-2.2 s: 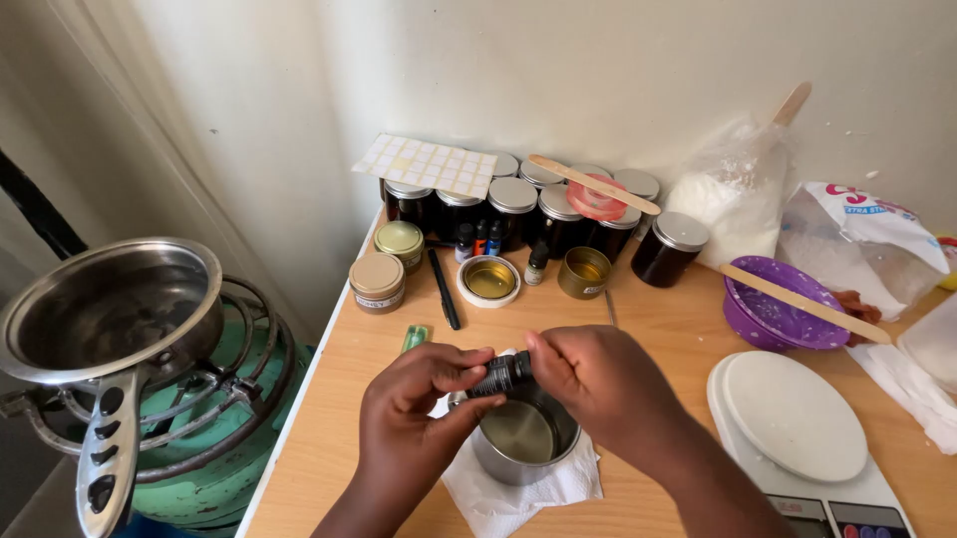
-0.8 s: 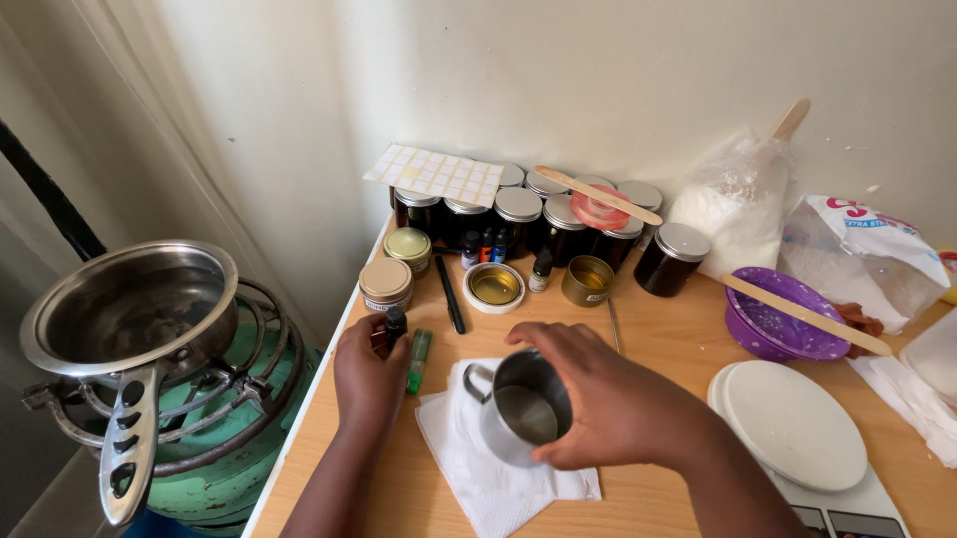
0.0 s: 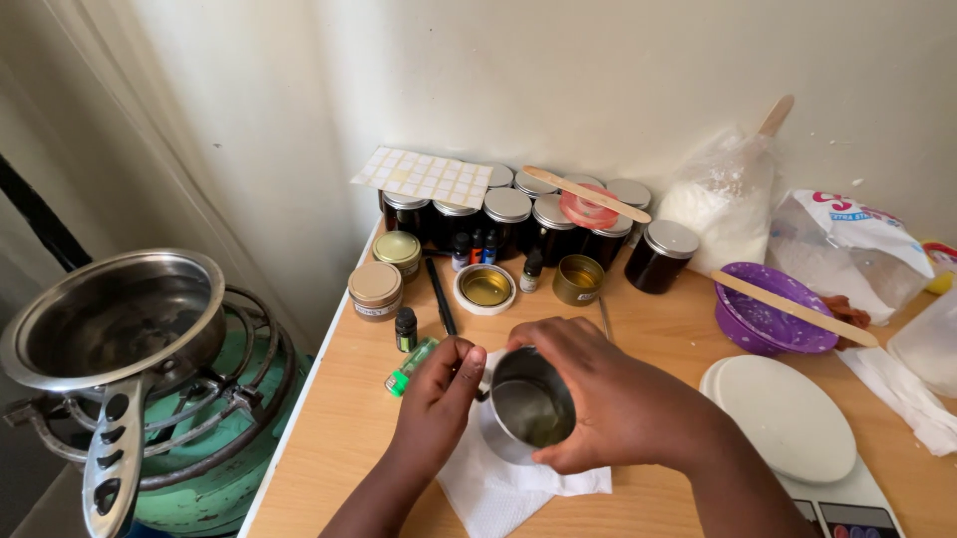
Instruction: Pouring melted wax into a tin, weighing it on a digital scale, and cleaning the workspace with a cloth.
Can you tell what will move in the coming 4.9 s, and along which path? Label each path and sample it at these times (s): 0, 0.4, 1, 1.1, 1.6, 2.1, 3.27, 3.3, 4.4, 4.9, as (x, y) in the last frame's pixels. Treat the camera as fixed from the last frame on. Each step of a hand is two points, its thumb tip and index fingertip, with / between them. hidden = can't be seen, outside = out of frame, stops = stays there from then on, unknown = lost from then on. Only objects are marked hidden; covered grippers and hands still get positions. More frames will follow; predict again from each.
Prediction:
steel pouring mug: (528, 407) (515, 378) (498, 317) (496, 315) (487, 346) (484, 345) (484, 346) (486, 346) (502, 361) (484, 356)
white paper towel: (501, 475) (501, 475) (497, 437) (492, 452) (463, 452) (515, 452) (523, 445) (522, 445) (522, 451) (520, 455)
left hand: (480, 351)/(476, 381) (466, 326)/(442, 368) (444, 281)/(416, 316) (436, 278)/(414, 317) (430, 309)/(407, 347) (433, 317)/(404, 351) (436, 320)/(411, 349) (436, 321)/(411, 348) (450, 326)/(423, 361) (433, 327)/(402, 357)
right hand: (541, 457)/(510, 352) (555, 342)/(544, 293) (516, 447)/(492, 413) (515, 444)/(494, 405) (464, 481)/(447, 419) (489, 462)/(486, 408) (491, 465)/(484, 413) (491, 465)/(484, 412) (482, 469)/(482, 425) (483, 473)/(491, 417)

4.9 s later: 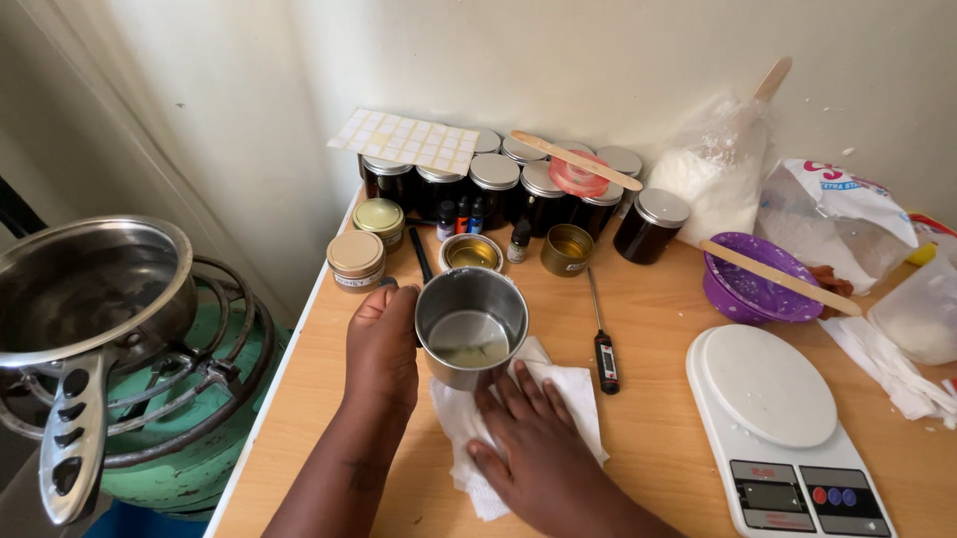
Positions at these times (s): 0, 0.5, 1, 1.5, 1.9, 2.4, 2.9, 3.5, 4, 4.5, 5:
steel pouring mug: (471, 326) (469, 326) (472, 322) (482, 333) (497, 344) (508, 362) (512, 364) (489, 351) (476, 340) stops
white paper towel: (508, 426) (538, 398) (537, 399) (536, 401) (538, 406) (576, 399) (584, 398) (555, 404) (540, 414) stops
open gold candle tin: (567, 250) (567, 250) (567, 250) (567, 250) (567, 250) (567, 250) (567, 250) (567, 250) (567, 250) (562, 259) (547, 312)
left hand: (417, 296)/(384, 328) (416, 301)/(385, 328) (419, 295)/(390, 320) (432, 300)/(412, 321) (444, 309)/(418, 332) (458, 319)/(422, 344) (465, 316)/(432, 343) (439, 311)/(406, 334) (426, 309)/(400, 330) (424, 310)/(399, 332) (418, 311)/(393, 332)
right hand: (470, 445)/(478, 389) (499, 403)/(493, 365) (498, 405)/(493, 369) (497, 406)/(490, 388) (498, 405)/(496, 387) (506, 411)/(495, 386) (488, 406)/(492, 378) (503, 406)/(498, 385) (573, 275)/(601, 238) (547, 270)/(589, 231) (538, 348)/(570, 276)

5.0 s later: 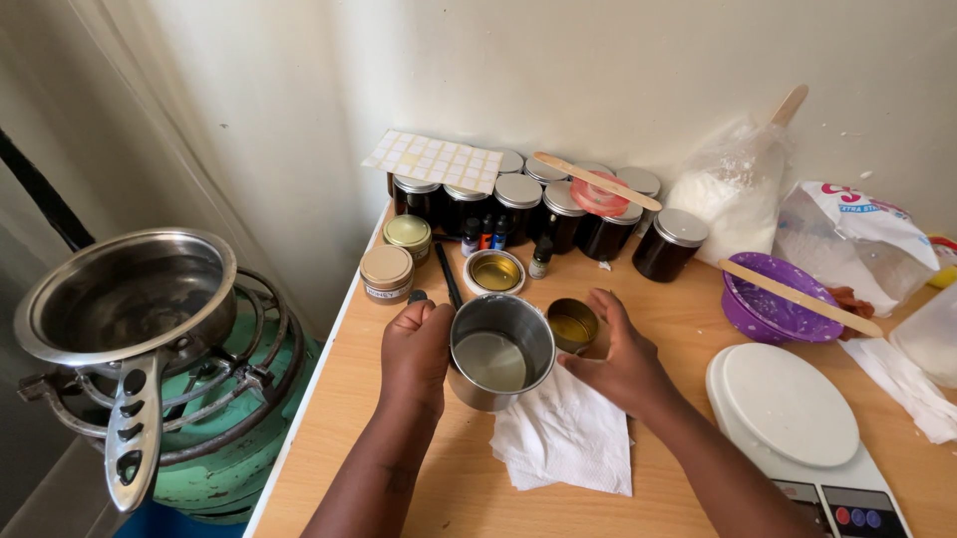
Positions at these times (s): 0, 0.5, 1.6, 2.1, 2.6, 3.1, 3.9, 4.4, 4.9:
steel pouring mug: (499, 350) (507, 319) (512, 283) (486, 342) (479, 372) stops
white paper towel: (565, 430) (532, 422) (534, 448) stops
open gold candle tin: (570, 326) (568, 326) (568, 326) (568, 326) (568, 326) (568, 326) (566, 330) (595, 303) (677, 344)
white digital kitchen scale: (799, 441) (799, 441) (786, 432) (693, 417) (672, 402) stops
left hand: (450, 322)/(428, 341) (461, 286)/(431, 301) (468, 252)/(443, 266) (431, 317)/(405, 339) (426, 348)/(399, 372) stops
right hand: (561, 360)/(593, 292) (525, 426)/(521, 392) (763, 398)/(824, 385) (669, 367)/(729, 353) (705, 449)/(728, 385) (705, 432)/(758, 380) (557, 357)/(563, 289) (587, 327)/(597, 256) (669, 364)/(682, 294)

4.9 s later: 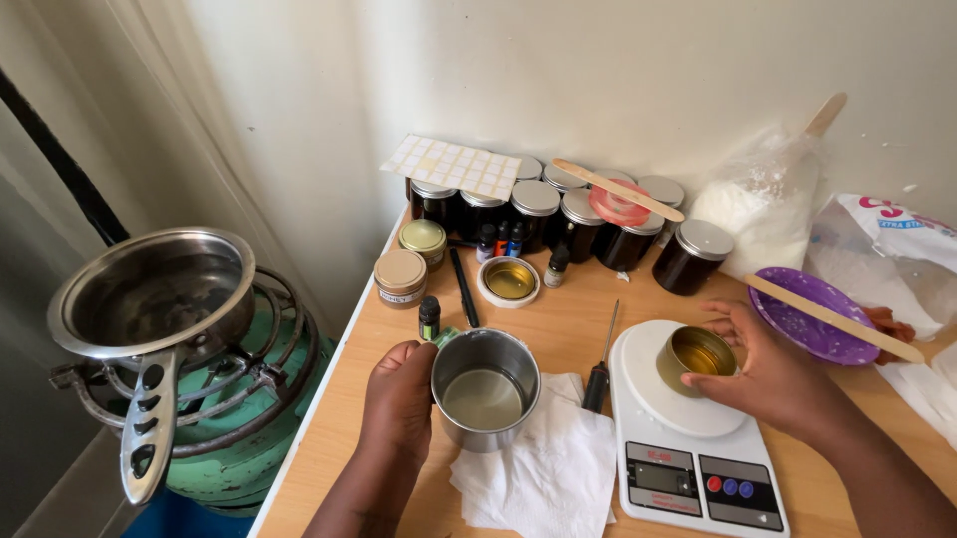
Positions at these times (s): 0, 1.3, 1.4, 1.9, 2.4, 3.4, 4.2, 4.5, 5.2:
steel pouring mug: (484, 387) (495, 396) (494, 395) (495, 395) (496, 394) (493, 394) (488, 388) (504, 376) (643, 292)
left hand: (435, 358)/(407, 381) (444, 363)/(415, 387) (444, 362)/(414, 387) (444, 364)/(415, 386) (444, 364)/(417, 386) (443, 363)/(416, 385) (440, 354)/(412, 377) (452, 343)/(426, 363) (598, 249)/(573, 260)
right hand: (686, 381)/(703, 309) (729, 482)/(743, 392) (730, 482)/(747, 388) (748, 490)/(746, 386) (745, 480)/(742, 387) (753, 483)/(752, 396) (776, 447)/(785, 392) (796, 393)/(793, 361) (779, 372)/(777, 362)

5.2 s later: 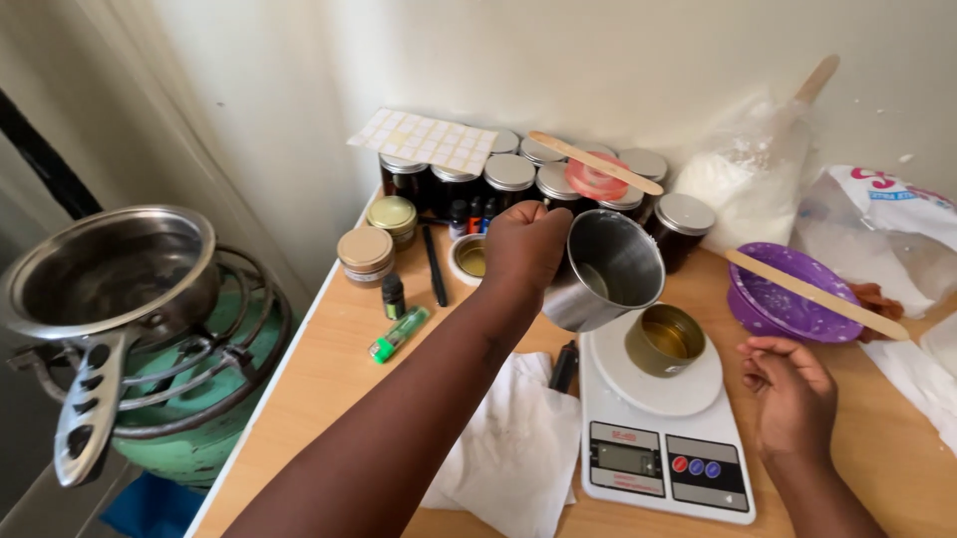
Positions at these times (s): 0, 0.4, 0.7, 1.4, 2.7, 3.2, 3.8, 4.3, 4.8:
steel pouring mug: (604, 271) (642, 272) (659, 269) (677, 274) (688, 198) (675, 209) (750, 208) (743, 220) (736, 227)
left hand: (558, 226)/(530, 237) (609, 228)/(585, 237) (628, 222)/(604, 229) (660, 232)/(640, 235) (715, 256)/(703, 270) (755, 255)/(747, 275) (789, 284)/(759, 300) (781, 306)/(752, 313) (766, 304)/(742, 310)

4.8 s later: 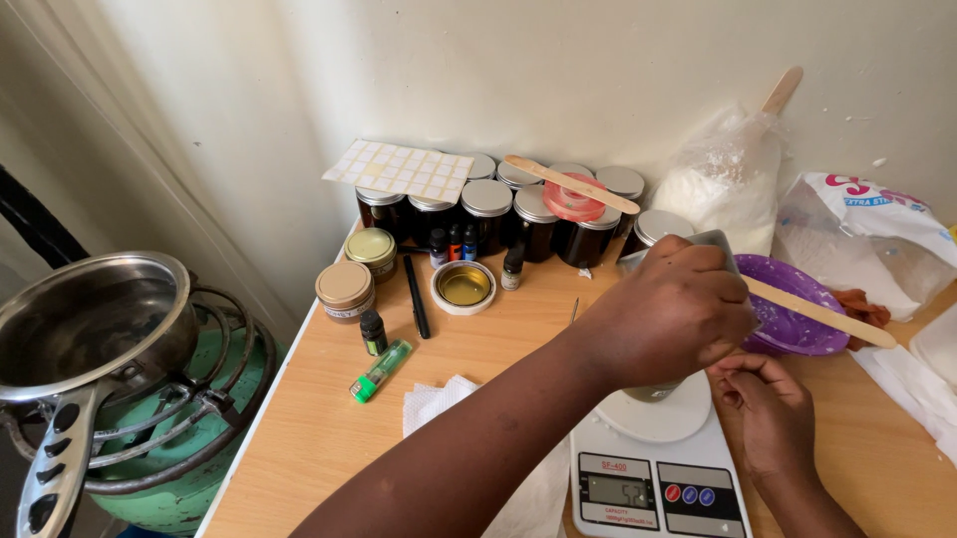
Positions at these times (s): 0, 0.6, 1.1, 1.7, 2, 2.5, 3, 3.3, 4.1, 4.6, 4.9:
steel pouring mug: (707, 251) (702, 261) (696, 264) (681, 279) (686, 276) (694, 261) (698, 265) (709, 265) (721, 265) (725, 266) (730, 266)
left hand: (743, 330)/(719, 337) (728, 322)/(704, 339) (702, 309)/(684, 336) (658, 288)/(639, 314) (664, 288)/(645, 318) (686, 280)/(667, 312) (703, 285)/(679, 321) (721, 294)/(696, 321) (740, 315)/(719, 332) (742, 323)/(721, 331) (747, 325)/(725, 334)

